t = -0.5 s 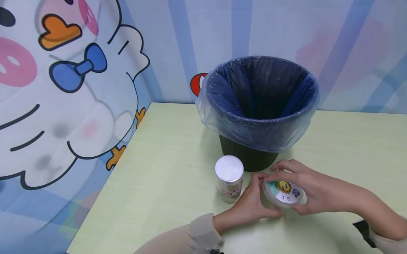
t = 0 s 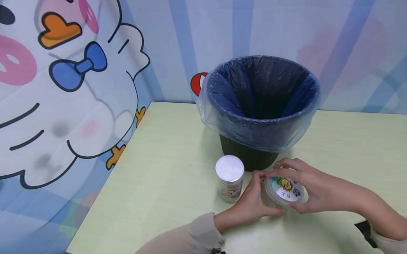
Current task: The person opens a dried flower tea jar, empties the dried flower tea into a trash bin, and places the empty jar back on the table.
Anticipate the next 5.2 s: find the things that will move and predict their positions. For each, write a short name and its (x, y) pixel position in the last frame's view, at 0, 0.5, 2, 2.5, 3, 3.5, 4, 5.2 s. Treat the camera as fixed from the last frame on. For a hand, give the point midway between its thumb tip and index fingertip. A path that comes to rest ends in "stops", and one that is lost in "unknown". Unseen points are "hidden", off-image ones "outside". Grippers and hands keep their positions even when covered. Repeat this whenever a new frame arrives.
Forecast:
round jar lid with cartoon lion label: (286, 188) (287, 186) (288, 185) (289, 182) (291, 184) (291, 183) (291, 181) (289, 185)
right hand: (272, 186) (270, 183) (271, 182) (270, 177) (273, 181) (270, 177) (272, 177) (269, 183)

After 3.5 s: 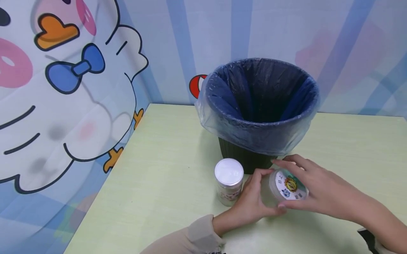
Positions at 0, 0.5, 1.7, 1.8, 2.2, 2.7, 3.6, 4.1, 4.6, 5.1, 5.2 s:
round jar lid with cartoon lion label: (290, 186) (290, 184) (289, 188) (289, 188) (288, 189) (288, 189) (287, 191) (289, 192) stops
right hand: (270, 180) (271, 180) (269, 186) (273, 190) (271, 187) (270, 192) (266, 191) (270, 191) stops

